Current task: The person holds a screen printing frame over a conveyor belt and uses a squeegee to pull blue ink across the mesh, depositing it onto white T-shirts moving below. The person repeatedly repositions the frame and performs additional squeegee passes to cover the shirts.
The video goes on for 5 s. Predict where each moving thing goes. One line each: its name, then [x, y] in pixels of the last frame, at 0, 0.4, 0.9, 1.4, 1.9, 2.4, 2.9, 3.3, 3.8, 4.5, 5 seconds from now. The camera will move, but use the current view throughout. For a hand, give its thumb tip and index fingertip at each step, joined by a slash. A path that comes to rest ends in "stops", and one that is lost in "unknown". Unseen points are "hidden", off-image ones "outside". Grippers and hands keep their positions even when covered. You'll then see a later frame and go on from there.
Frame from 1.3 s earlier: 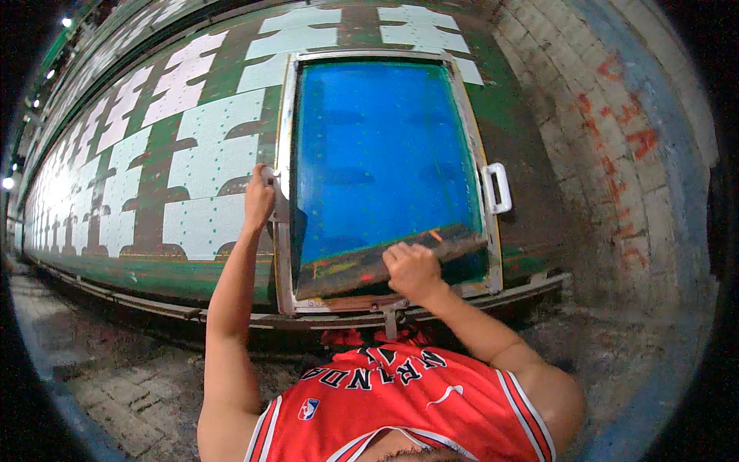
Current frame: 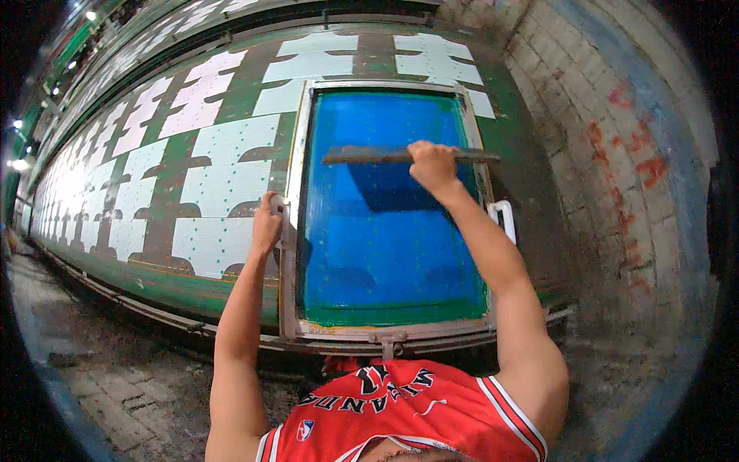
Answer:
blue mesh screen printing frame: [390, 199] [390, 196] [387, 195] [386, 192] [384, 185] [387, 195] [397, 202] [395, 203] [428, 190] [471, 207] [479, 207]
paint-stained wooden squeegee: [410, 156] [412, 103] [407, 126] [409, 232] [394, 302] [404, 330] [406, 327] [399, 328] [422, 331] [442, 338] [462, 339]
left hand: [275, 216]/[275, 193] [288, 223]/[282, 198] [276, 220]/[275, 198] [270, 202]/[270, 181] [274, 190]/[274, 173] [272, 208]/[266, 193] [272, 208]/[263, 205] [270, 211]/[263, 207] [281, 195]/[281, 189] [338, 191]/[340, 165] [350, 205]/[348, 186]
right hand: [416, 161]/[415, 160] [416, 102]/[411, 99] [413, 126]/[409, 121] [416, 238]/[409, 228] [400, 316]/[397, 299] [471, 302]/[465, 291] [499, 237]/[499, 232] [498, 238]/[495, 233] [531, 239]/[530, 230] [566, 272]/[565, 262] [568, 268]/[567, 258]

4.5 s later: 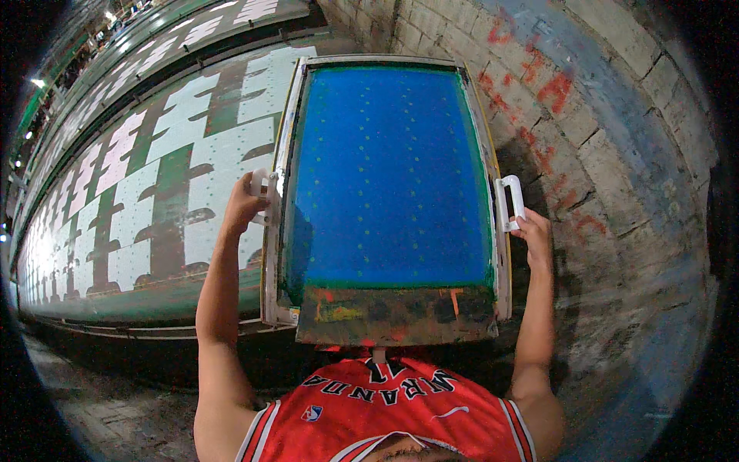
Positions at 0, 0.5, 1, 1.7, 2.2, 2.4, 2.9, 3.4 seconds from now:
blue mesh screen printing frame: [390, 179] [401, 178] [405, 173] [433, 162] [431, 157] [424, 155] [404, 120] [372, 84]
paint-stained wooden squeegee: [397, 315] [422, 312] [437, 304] [488, 269] [503, 251] [503, 243] [487, 189] [455, 134]
left hand: [266, 199]/[264, 176] [280, 209]/[276, 193] [279, 206]/[276, 195] [318, 209]/[313, 201] [329, 226]/[322, 215] [326, 230]/[319, 219] [320, 195]/[311, 187] [295, 155]/[283, 148]
right hand: [517, 217]/[514, 209] [520, 214]/[516, 205] [523, 195]/[520, 188] [531, 168]/[524, 161] [518, 149]/[510, 143] [510, 141]/[501, 139] [486, 97]/[479, 96] [451, 63]/[444, 63]

